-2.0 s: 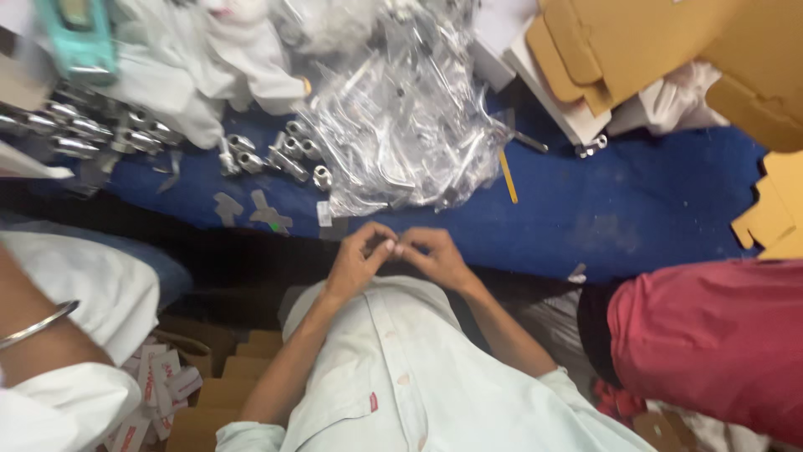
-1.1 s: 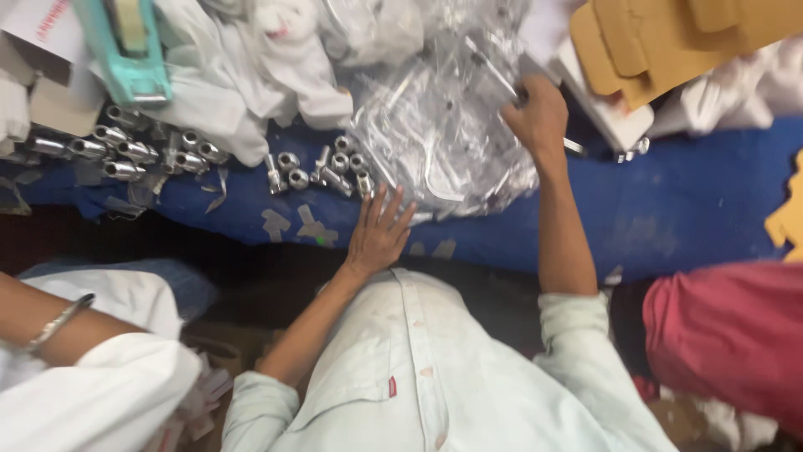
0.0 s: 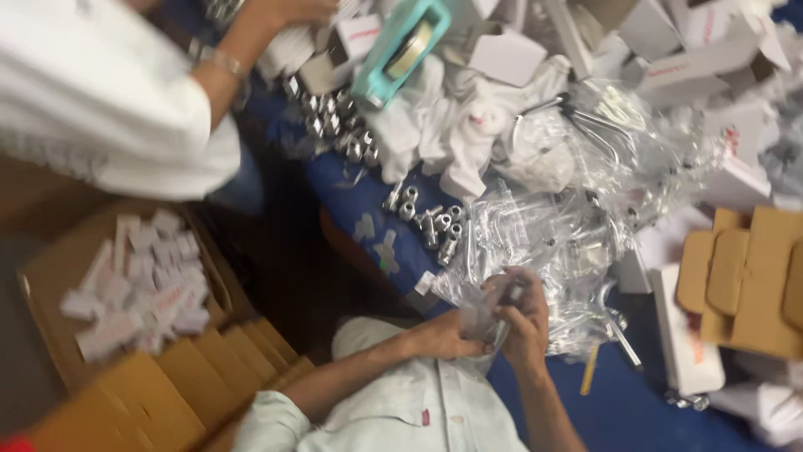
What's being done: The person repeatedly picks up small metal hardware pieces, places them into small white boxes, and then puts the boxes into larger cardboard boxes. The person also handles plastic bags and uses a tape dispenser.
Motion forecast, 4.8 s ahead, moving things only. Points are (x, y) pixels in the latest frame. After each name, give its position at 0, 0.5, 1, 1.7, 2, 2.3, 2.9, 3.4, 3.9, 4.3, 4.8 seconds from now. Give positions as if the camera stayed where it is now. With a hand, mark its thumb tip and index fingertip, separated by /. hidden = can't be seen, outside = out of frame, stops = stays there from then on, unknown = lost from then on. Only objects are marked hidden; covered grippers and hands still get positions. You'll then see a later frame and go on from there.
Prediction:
bent chrome spout in clear plastic bag: (498, 316) (516, 280) (522, 304) (538, 276) (557, 283) (576, 290) (614, 384) (627, 302) (593, 319) (585, 379) (722, 328)
long white SOMANY box: (568, 34) (568, 34) (568, 34) (568, 34) (568, 34) (568, 34) (641, 34) (622, 227) (582, 248) (558, 282) (539, 315)
left hand: (488, 356)/(496, 323) (499, 301)/(491, 292) (507, 338)/(510, 338) (514, 290)/(522, 264) unknown
right hand: (501, 315)/(506, 277) (575, 255)/(557, 276) (592, 271)/(588, 302) (651, 260)/(624, 284) unknown

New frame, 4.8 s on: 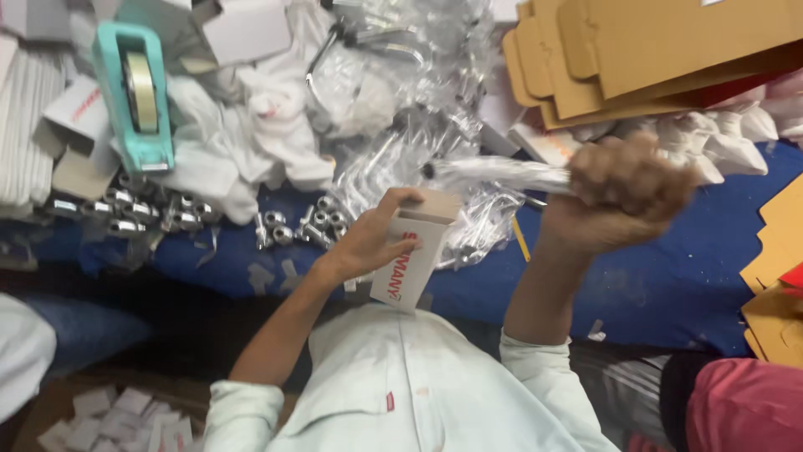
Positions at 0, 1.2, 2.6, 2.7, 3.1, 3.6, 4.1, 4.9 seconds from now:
bent chrome spout in clear plastic bag: (527, 175) (441, 190) (464, 192) (464, 191) (471, 212) (480, 213) (420, 220) hidden
left hand: (414, 238)/(412, 190) (411, 240)/(409, 206) (418, 262)/(413, 202) (418, 261)/(414, 203) (433, 267)/(428, 210) (424, 255)/(413, 203) (422, 271)/(428, 239) (405, 267)/(380, 223)
right hand: (696, 180)/(635, 213) (536, 119)/(517, 159) (556, 135)/(527, 142) (557, 136)/(526, 143) (590, 165)/(569, 168) (585, 172)/(561, 184) (441, 186)/(424, 206) (383, 279)/(379, 252)

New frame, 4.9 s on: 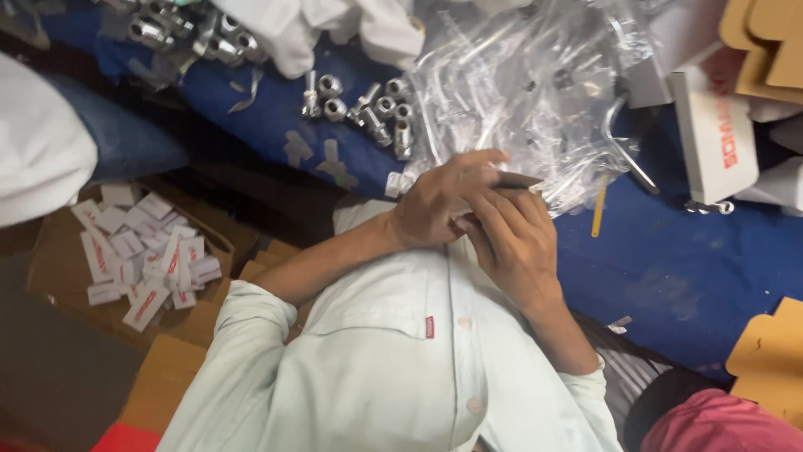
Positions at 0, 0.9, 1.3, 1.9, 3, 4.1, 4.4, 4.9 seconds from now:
long white SOMANY box: (502, 195) (435, 235) (439, 233) (440, 233) (475, 187) (477, 194) (478, 195) (489, 195)
small chrome fitting: (374, 127) (332, 96) (336, 114) (341, 140) (494, 180) hidden hidden hidden
left hand: (498, 223)/(495, 163) (426, 258)/(430, 234) (425, 254)/(433, 235) (432, 251)/(437, 237) (453, 196)/(465, 175) (479, 207)/(465, 173) (475, 209)/(467, 173) (478, 208)/(478, 185)
right hand: (463, 224)/(473, 193) (344, 92)/(342, 76) (328, 129)/(322, 108) (344, 144)/(325, 126) (476, 223)/(483, 184) (493, 200)/(496, 172) (490, 198)/(491, 180) (512, 201)/(513, 176)

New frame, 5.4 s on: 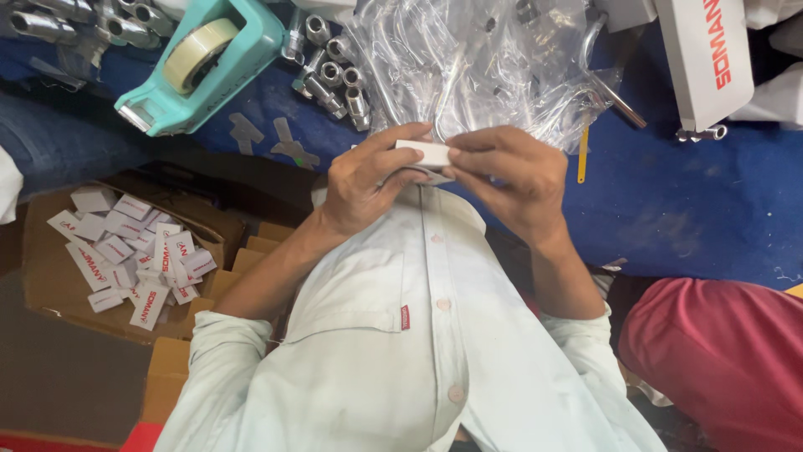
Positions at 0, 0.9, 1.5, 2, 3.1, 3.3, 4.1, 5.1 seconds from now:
long white SOMANY box: (428, 161) (421, 187) (406, 200) (433, 181) (442, 177) (447, 181) (463, 168) (420, 185)
left hand: (428, 175)/(416, 152) (382, 190)/(372, 151) (169, 185)/(174, 171) (91, 65)/(73, 65) (128, 102)/(135, 113) (119, 87)/(134, 93) (367, 250)/(380, 242) (425, 202)/(414, 136)
right hand: (446, 169)/(453, 153) (445, 197)/(458, 177) (417, 213)/(440, 201) (454, 183)/(480, 178) (457, 182)/(485, 180) (464, 181)/(491, 180) (459, 173)/(486, 170) (434, 181)/(447, 160)

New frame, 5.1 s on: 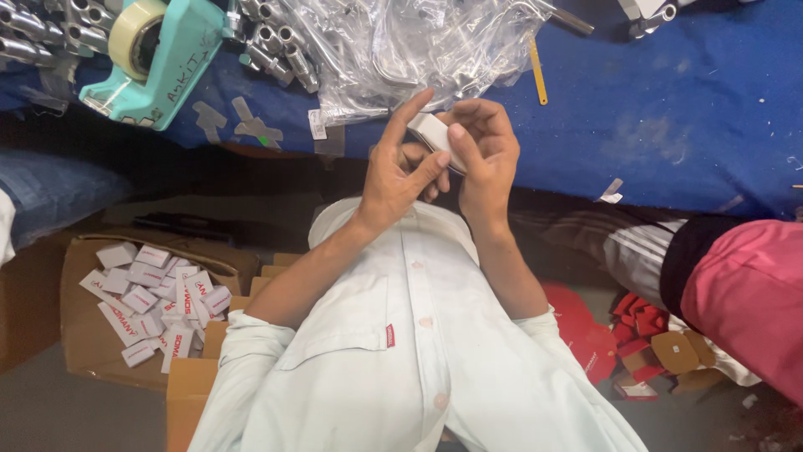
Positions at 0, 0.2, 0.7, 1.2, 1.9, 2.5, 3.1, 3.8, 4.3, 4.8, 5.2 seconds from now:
long white SOMANY box: (438, 141) (440, 142) (416, 157) (396, 195) (186, 304) hidden hidden hidden hidden hidden hidden
left hand: (446, 156)/(425, 92) (445, 157)/(433, 96) (426, 173)/(403, 125) (380, 219)/(352, 189) (197, 303)/(203, 302) (172, 303)/(180, 292) (269, 226)/(283, 220) outside (285, 43)/(296, 39) (322, 177)/(334, 175) (326, 143)/(338, 126)
right hand: (452, 133)/(461, 111) (451, 128)/(456, 111) (434, 141)/(435, 124) (413, 173)/(417, 134) (232, 277)/(230, 269) (244, 280)/(242, 271) (262, 253)/(249, 239) (400, 175)/(394, 169) (372, 64)/(370, 49) outside outside

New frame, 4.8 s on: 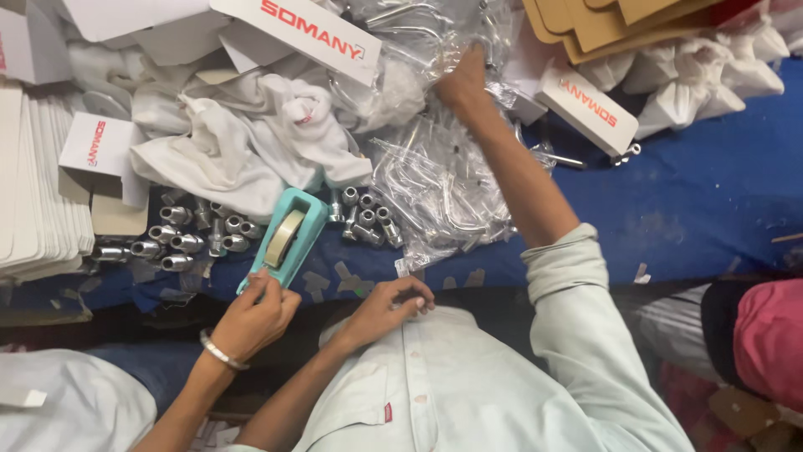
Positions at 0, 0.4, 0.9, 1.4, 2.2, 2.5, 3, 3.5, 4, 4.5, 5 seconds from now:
bent chrome spout in clear plastic bag: (462, 56) (555, 81) (510, 260) (485, 275) (483, 286) (491, 301) (504, 260) (506, 308) (530, 335) (512, 250) (531, 293)
long white SOMANY box: hidden hidden hidden hidden hidden (568, 67) (568, 67) (568, 67) (568, 67) (568, 67) (552, 36)
left hand: (420, 300)/(429, 297) (426, 274)/(433, 262) (472, 273)/(475, 249) (457, 268)/(464, 247) (454, 259)/(461, 248) (452, 278)/(461, 270) (453, 251)/(457, 231) (465, 308)/(477, 294) (491, 340)/(524, 347) (487, 273)/(481, 252) (444, 81)/(429, 22)
right hand: (441, 68)/(446, 52) (598, 133)/(603, 108) (583, 263)/(565, 250) (528, 285)/(523, 257) (544, 273)/(526, 265) (661, 327)/(599, 334) (639, 241)/(607, 280) (675, 328)/(619, 333) (670, 257)/(639, 288) (593, 205)/(583, 244) (643, 256)/(624, 289)

